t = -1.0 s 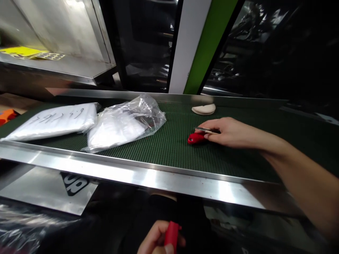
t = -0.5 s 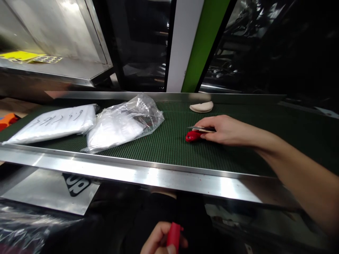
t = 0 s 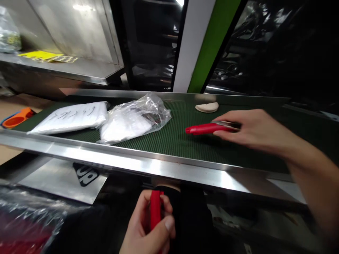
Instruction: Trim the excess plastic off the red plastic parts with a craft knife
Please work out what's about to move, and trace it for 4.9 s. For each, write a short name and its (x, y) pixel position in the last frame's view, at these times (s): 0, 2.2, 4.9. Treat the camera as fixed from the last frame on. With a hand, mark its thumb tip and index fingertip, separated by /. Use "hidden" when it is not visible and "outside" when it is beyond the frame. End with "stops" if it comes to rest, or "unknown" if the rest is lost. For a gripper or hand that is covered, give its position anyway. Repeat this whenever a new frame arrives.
red plastic housing with end tab: (156, 212) outside outside
red plastic handle shell with hole: (209, 128) (194, 248) hidden
cream-handled craft knife: (229, 126) outside hidden
left hand: (177, 211)/(167, 204) (147, 240)/(137, 229) (145, 244)/(145, 238)
right hand: (220, 138)/(214, 130) outside/(202, 241) unknown

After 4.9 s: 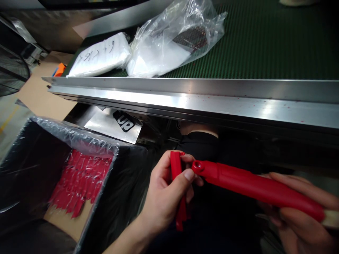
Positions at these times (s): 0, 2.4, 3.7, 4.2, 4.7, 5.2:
red plastic housing with end tab: (179, 189) (206, 162) (225, 166) (228, 168) (229, 170) (212, 181)
cream-handled craft knife: hidden hidden (306, 193) (294, 187) (297, 194) (266, 188)
left hand: (194, 166)/(190, 162) (184, 133)/(199, 132) (196, 151)/(207, 151) (195, 154)/(209, 157) (197, 158)/(206, 154) (207, 157)/(210, 155)

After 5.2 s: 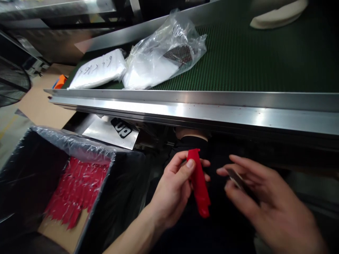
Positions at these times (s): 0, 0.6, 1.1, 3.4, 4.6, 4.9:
red plastic housing with end tab: (199, 183) (201, 207) (204, 210) (184, 176) (189, 201) (192, 208)
cream-handled craft knife: (244, 187) (251, 173) (258, 175) hidden (244, 178) (251, 176)
left hand: (194, 161)/(197, 159) (195, 163)/(212, 173) (197, 164)/(213, 177) (176, 139)/(189, 144) (209, 168)/(199, 170) (211, 171)/(202, 175)
right hand: (227, 193)/(227, 164) (247, 182)/(229, 164) (253, 187)/(230, 169) unknown

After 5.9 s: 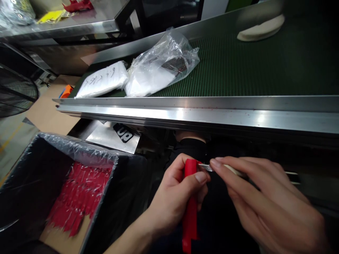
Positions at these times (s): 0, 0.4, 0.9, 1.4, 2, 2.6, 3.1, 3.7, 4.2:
red plastic housing with end tab: (190, 206) (190, 213) (183, 211) (183, 217) (185, 217) (185, 216) (185, 218) (176, 214) (176, 212)
cream-handled craft knife: (241, 173) (246, 164) (240, 178) (244, 171) (243, 174) (243, 172) (257, 171) (236, 168) (238, 170)
left hand: (207, 172)/(201, 176) (208, 181)/(206, 184) (199, 174)/(206, 183) (203, 185)/(214, 197) (196, 176)/(220, 207) (192, 175)/(224, 222) (185, 175)/(202, 196) (179, 170)/(196, 193) (180, 169)/(197, 194)
right hand: (232, 183)/(214, 166) (235, 178)/(222, 159) (230, 186)/(211, 174) (233, 181)/(217, 166) (236, 185)/(213, 176) (221, 191)/(208, 177) (243, 181)/(232, 167) (216, 182)/(197, 171) (218, 183)/(197, 170)

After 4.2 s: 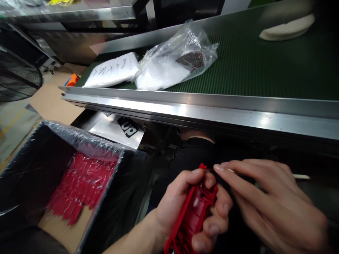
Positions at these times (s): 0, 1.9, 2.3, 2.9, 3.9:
red plastic housing with end tab: (192, 212) hidden hidden (189, 176) (249, 187)
cream-handled craft knife: (252, 173) hidden hidden (326, 83) (326, 83)
small clear plastic bag: hidden (167, 76) (176, 71) (206, 169) (216, 166)
right hand: (234, 185)/(215, 170) (164, 78)/(170, 76) (178, 63)/(184, 75) (204, 179)/(208, 179) (278, 226)/(276, 217)

